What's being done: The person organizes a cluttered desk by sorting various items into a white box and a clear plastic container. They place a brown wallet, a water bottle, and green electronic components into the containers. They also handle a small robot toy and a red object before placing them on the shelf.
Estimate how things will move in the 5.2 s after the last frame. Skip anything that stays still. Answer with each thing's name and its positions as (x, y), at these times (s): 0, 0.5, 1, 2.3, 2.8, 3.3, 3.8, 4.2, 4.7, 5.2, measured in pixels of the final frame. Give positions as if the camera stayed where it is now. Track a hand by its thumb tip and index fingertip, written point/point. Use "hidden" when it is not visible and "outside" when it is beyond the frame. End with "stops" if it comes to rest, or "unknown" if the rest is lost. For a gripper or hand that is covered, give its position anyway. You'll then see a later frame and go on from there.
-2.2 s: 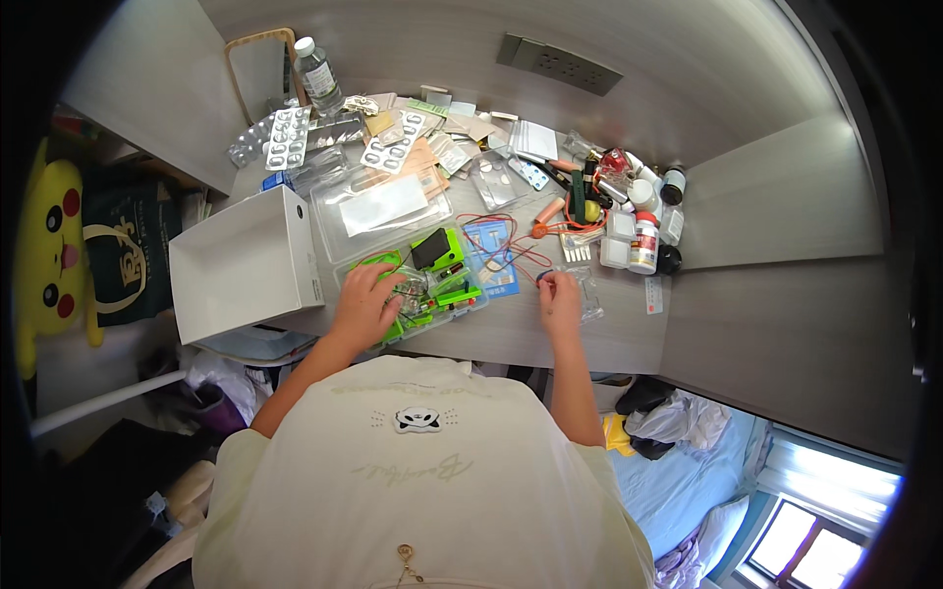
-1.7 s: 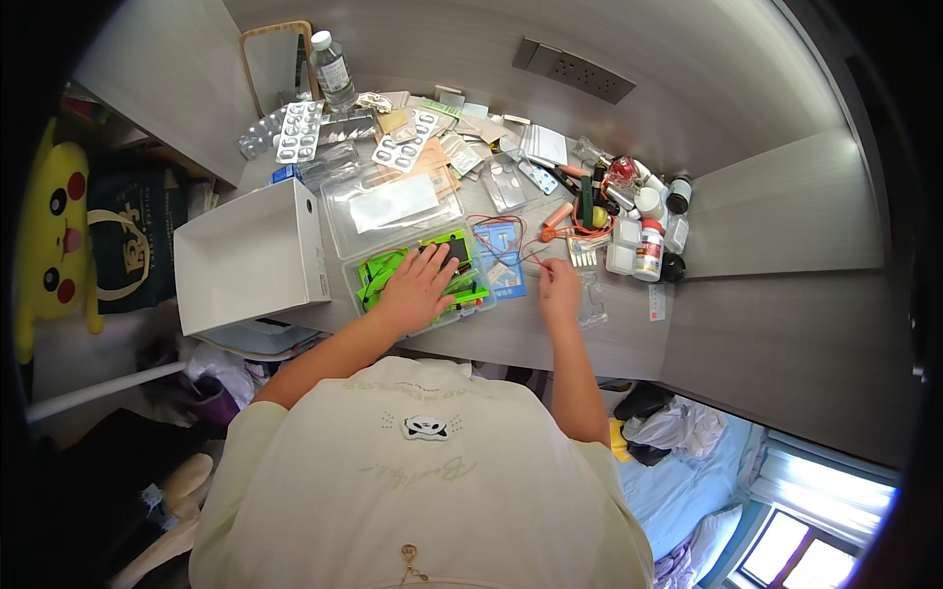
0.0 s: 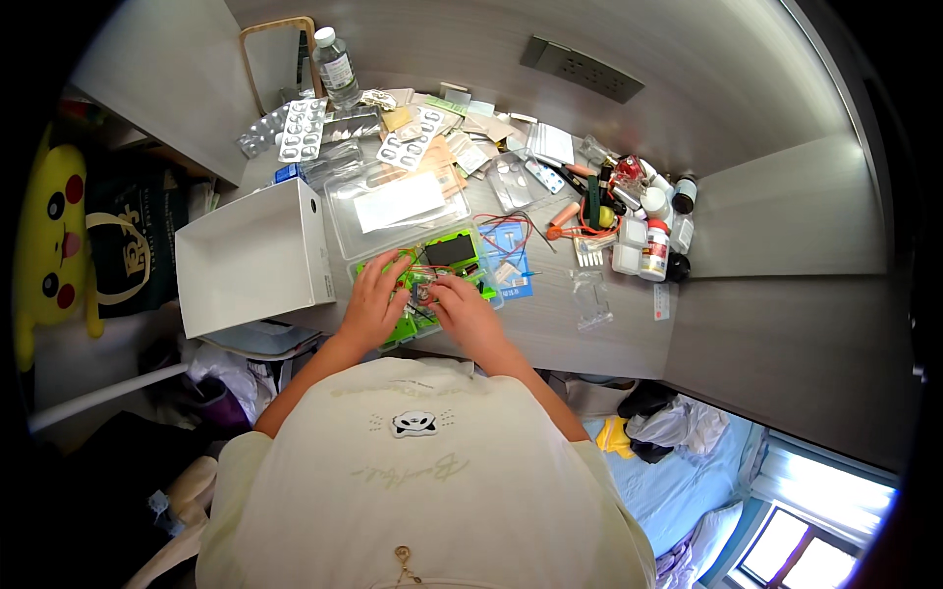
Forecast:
bunch of red wires: (505, 233) (505, 233) (505, 233) (507, 235) (520, 229) (436, 286) hidden hidden hidden hidden
short red wire: hidden hidden hidden hidden hidden (495, 220) (495, 222) (511, 249) (433, 284) hidden
thin red lead: hidden hidden hidden hidden hidden hidden hidden hidden (508, 277) (529, 275)
left hand: (409, 295)/(408, 263) (420, 313)/(426, 285) (414, 314)/(421, 285) (390, 324)/(395, 295) (392, 317)/(399, 289) (387, 295)/(388, 264) (423, 337)/(431, 316) (401, 323)/(411, 306) (398, 298)/(401, 266) (426, 335)/(437, 307)
right hand: (441, 300)/(440, 289) (532, 281)/(538, 279) (510, 279)/(515, 275) (538, 246)/(535, 241) (544, 247)/(547, 245) (458, 300)/(457, 286) (493, 261)/(493, 249) (513, 266)/(518, 263) (459, 304)/(462, 289) (523, 294)/(525, 286)

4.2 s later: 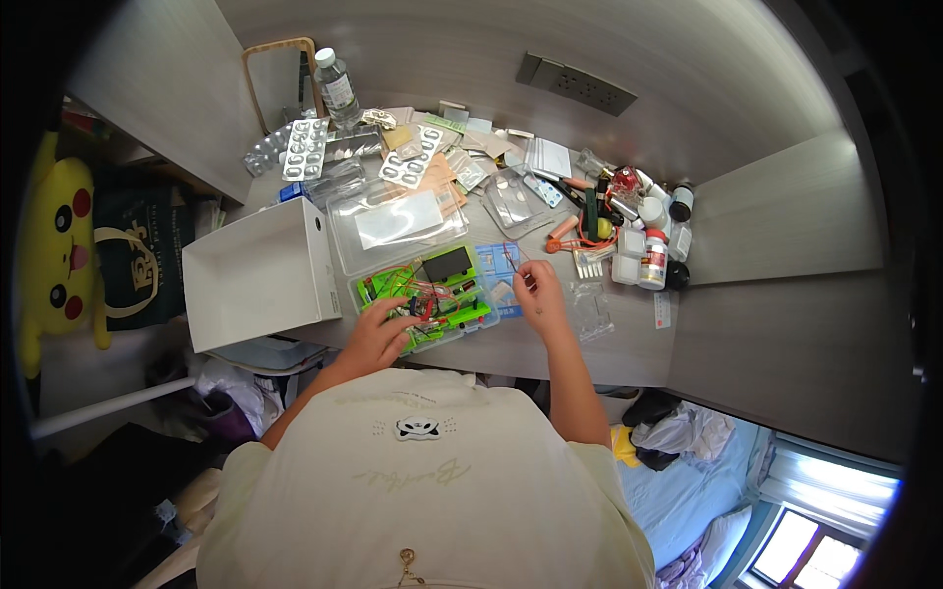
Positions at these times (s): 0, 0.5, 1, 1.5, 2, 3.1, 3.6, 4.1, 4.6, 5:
short red wire: (513, 264) (437, 298) hidden hidden hidden hidden hidden hidden hidden hidden
thin red lead: hidden (509, 291) (530, 288) hidden hidden hidden hidden hidden hidden hidden
left hand: (406, 337)/(416, 321) (403, 312)/(406, 281) (431, 348)/(441, 320) (417, 337)/(423, 314) (422, 342)/(429, 312) (414, 329)/(416, 298) (424, 336)/(432, 313) (406, 335)/(412, 310) (398, 310)/(394, 276) (438, 345)/(443, 305)
right hand: (515, 279)/(520, 277) (463, 317)/(465, 303) (526, 307)/(527, 299) (491, 265)/(494, 249) (532, 258)/(534, 256) (528, 280)/(530, 278) (524, 257)/(524, 244) (534, 251)/(534, 248) (439, 320)/(430, 306) (514, 329)/(522, 300)

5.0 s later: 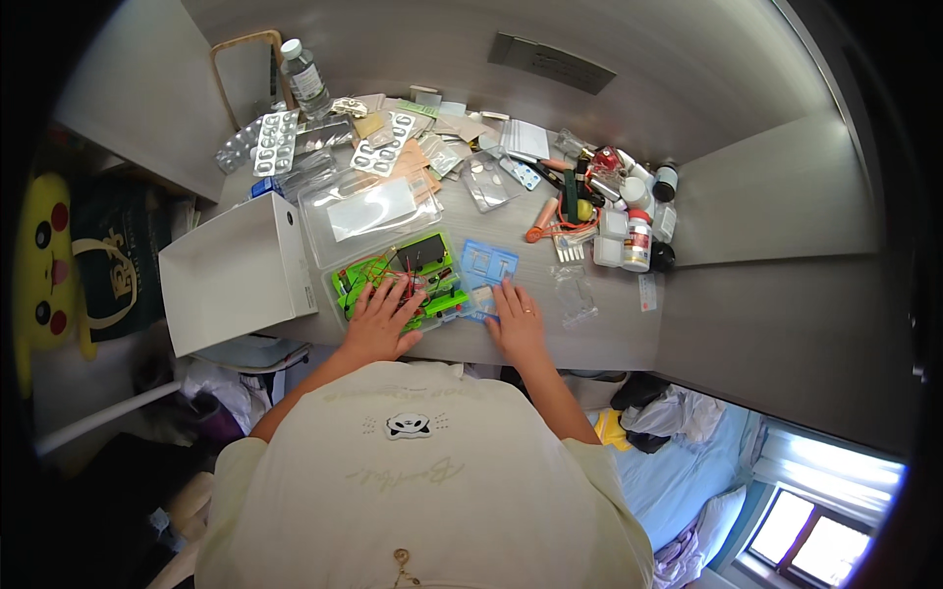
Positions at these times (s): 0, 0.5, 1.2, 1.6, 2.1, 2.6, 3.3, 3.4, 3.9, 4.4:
small clear plastic bag: (575, 294) (576, 292) (429, 266) (406, 280) (401, 279) (408, 273) hidden hidden hidden hidden
blue instruction booklet: (485, 278) (485, 278) (485, 278) (489, 276) (519, 324) (538, 306) (406, 285) stops
left hand: (417, 336)/(419, 294) (414, 334)/(418, 292) (351, 307)/(341, 269) (395, 328)/(404, 294) (395, 322)/(399, 287) (425, 319)/(437, 285) (376, 309)/(373, 274) (400, 322)/(400, 283) (384, 307)/(374, 269) (322, 252)/(319, 241)
right hand: (495, 315)/(501, 286) (566, 317)/(578, 307) (452, 311)/(457, 305) (480, 322)/(487, 295) (503, 366)/(520, 334) (531, 338)/(535, 322) (429, 303)/(442, 260) (432, 309)/(444, 267) (447, 300)/(467, 259) (452, 232)/(458, 215)

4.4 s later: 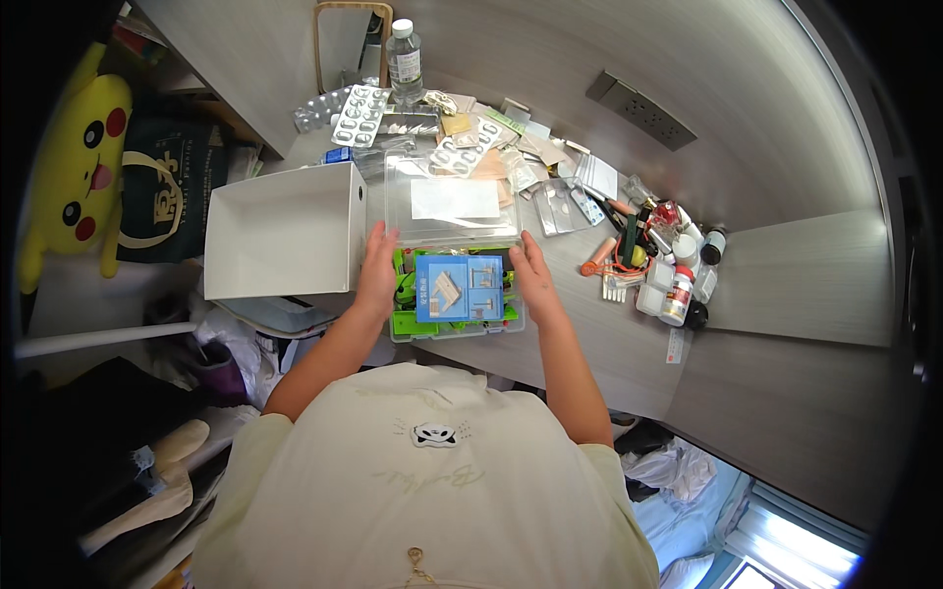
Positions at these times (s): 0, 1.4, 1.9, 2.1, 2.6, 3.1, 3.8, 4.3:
left hand: (384, 234)/(380, 223) (410, 308)/(398, 276) (464, 321)/(476, 282) (462, 324)/(478, 282) (458, 319)/(479, 281) (449, 308)/(479, 278) (443, 301)/(474, 271) (439, 296)/(471, 263)
right hand: (516, 247)/(521, 233) (526, 311)/(524, 308) (512, 311)/(494, 309) (514, 312)/(496, 310) (501, 315)/(501, 311) (511, 307)/(510, 304) (498, 295)/(491, 298) (500, 294)/(498, 293)

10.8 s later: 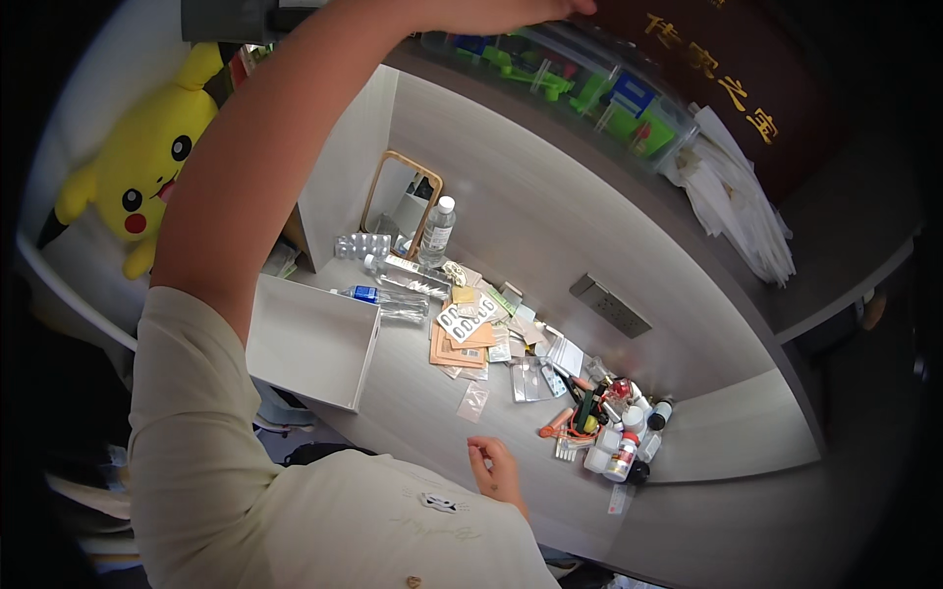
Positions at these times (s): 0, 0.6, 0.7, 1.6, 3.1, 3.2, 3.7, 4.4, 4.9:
wooden robot toy with wheels: hidden hidden hidden (403, 4) (403, 4) (403, 4) (417, 8) outside (375, 138)
small brown wooden piece: hidden hidden hidden hidden (476, 298) (484, 342) (497, 442) (482, 437) (539, 416)
left hand: (570, 11)/(581, 12) (349, 230)/(355, 212) (342, 245)/(351, 226) outside (259, 267)/(257, 225) (292, 138)/(295, 68) outside outside (268, 169)/(264, 120)
right hand: (473, 449)/(472, 440) (481, 460)/(480, 453) (485, 459)/(484, 453) (462, 444)/(460, 438) (465, 306)/(471, 312) (471, 350)/(476, 353) (482, 448)/(486, 440) (468, 444)/(472, 435) (519, 416)/(521, 385)

